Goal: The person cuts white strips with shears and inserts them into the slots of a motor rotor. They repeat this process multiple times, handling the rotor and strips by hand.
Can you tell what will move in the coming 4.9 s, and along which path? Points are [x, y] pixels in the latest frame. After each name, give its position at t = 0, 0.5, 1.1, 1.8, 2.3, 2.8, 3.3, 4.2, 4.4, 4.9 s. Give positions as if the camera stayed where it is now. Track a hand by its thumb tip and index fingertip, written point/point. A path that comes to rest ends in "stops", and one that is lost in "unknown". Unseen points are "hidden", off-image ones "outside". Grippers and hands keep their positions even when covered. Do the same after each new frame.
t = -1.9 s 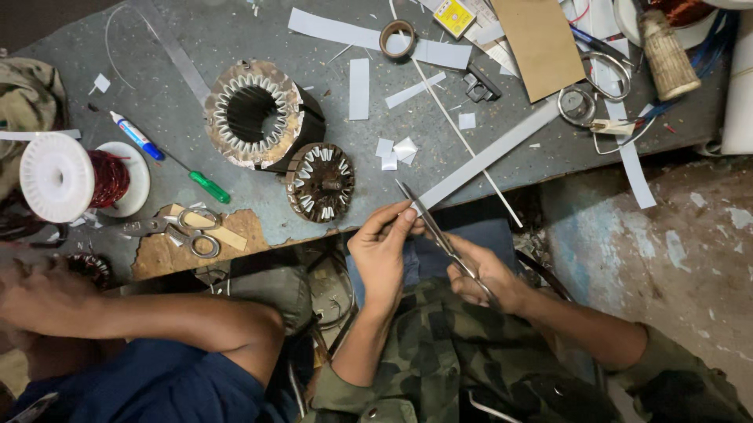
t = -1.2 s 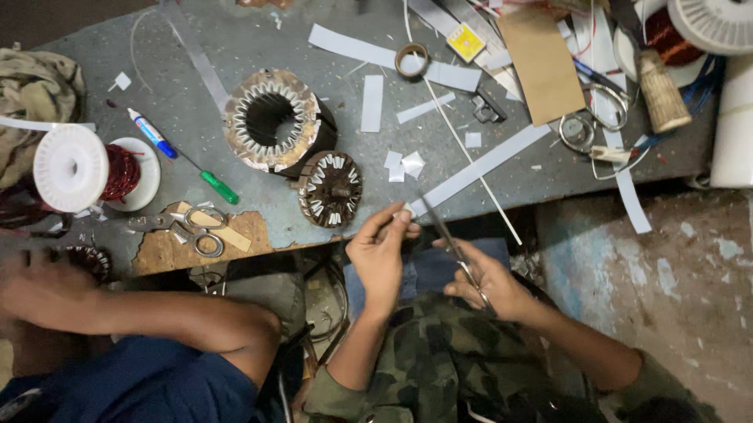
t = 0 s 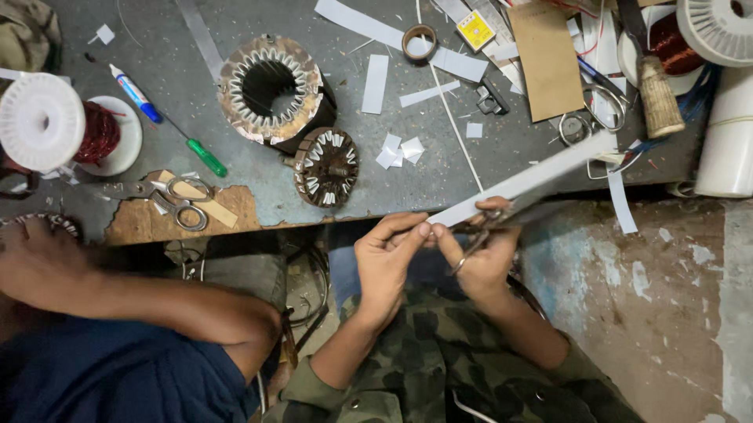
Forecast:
large metal shears: [508, 216] [526, 193] [520, 206] [461, 268] [442, 250] [440, 250] [477, 170] [384, 232] [434, 244] [536, 194]
long white strip: [520, 182] [496, 189] [499, 191] [479, 168] [486, 175] [498, 146] [498, 146] [414, 176] [426, 186] [507, 182]
small white strip piece: hidden hidden hidden hidden [417, 211] [413, 212] [396, 205] hidden hidden hidden
left hand: [422, 228]/[424, 215] [418, 240]/[424, 224] [427, 244]/[420, 215] [402, 207]/[401, 195] [411, 215]/[410, 204] [408, 211]/[407, 201] [388, 209]/[388, 194] [361, 225]/[365, 219] [369, 229]/[365, 215] [419, 228]/[428, 212]
right hand: [439, 229]/[482, 201] [442, 232]/[484, 195] [439, 228]/[483, 204] [452, 294]/[466, 237] [444, 293]/[426, 241] [432, 290]/[425, 241] [456, 210]/[494, 159] [395, 251]/[401, 209] [418, 248]/[436, 218] [450, 216]/[496, 187]

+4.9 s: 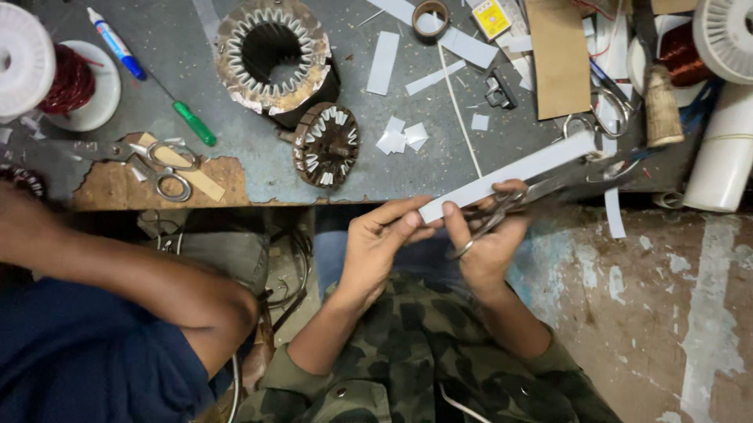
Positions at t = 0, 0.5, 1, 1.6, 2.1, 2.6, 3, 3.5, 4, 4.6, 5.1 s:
large metal shears: [535, 193] [531, 186] [524, 208] [443, 266] [432, 241] [432, 237] [418, 194] [441, 218] [510, 210] [536, 190] [527, 206]
long white strip: [508, 177] [485, 183] [492, 189] [468, 167] [468, 172] [491, 164] [492, 163] [491, 198] [496, 185] [481, 186] [494, 184]
small white square piece: hidden hidden hidden hidden hidden [409, 195] [401, 155] stops
left hand: [415, 217]/[426, 202] [411, 230]/[416, 218] [416, 229]/[410, 197] [397, 198]/[396, 187] [404, 205]/[405, 194] [399, 196]/[399, 184] [381, 198]/[382, 187] [411, 224]/[410, 206] [420, 215]/[424, 200] [411, 227]/[419, 214] [424, 212]/[424, 198]
right hand: [447, 208]/[496, 182] [436, 219]/[487, 184] [432, 217]/[485, 193] [435, 312]/[435, 248] [430, 284]/[415, 233] [424, 274]/[419, 226] [461, 218]/[457, 172] [458, 224]/[469, 195] [441, 215]/[482, 192] [441, 214]/[487, 183] [439, 211]/[488, 189]

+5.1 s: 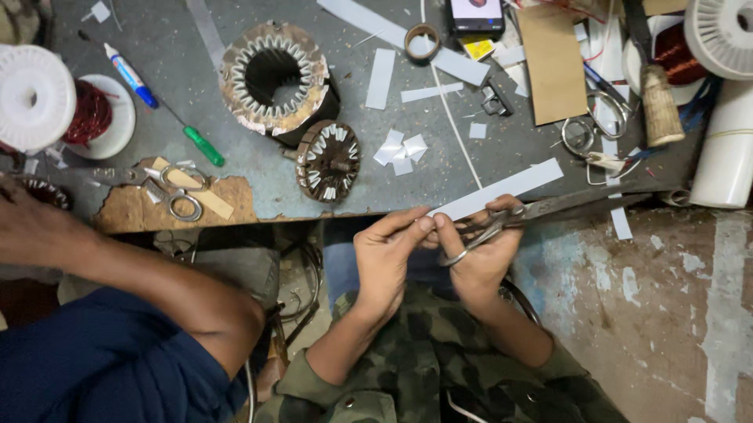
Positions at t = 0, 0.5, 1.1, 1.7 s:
large metal shears: [529, 211] [457, 273] [448, 245] [513, 214]
long white strip: [495, 192] [477, 175] [488, 181] [582, 104]
small white strip piece: hidden hidden [429, 209] [494, 172]
left hand: [427, 222]/[428, 208] [413, 202]/[413, 190] [424, 210]/[425, 198] [490, 172]/[491, 162]
right hand: [442, 220]/[490, 196] [448, 317]/[450, 256] [442, 293]/[436, 236] [496, 257]/[502, 198]

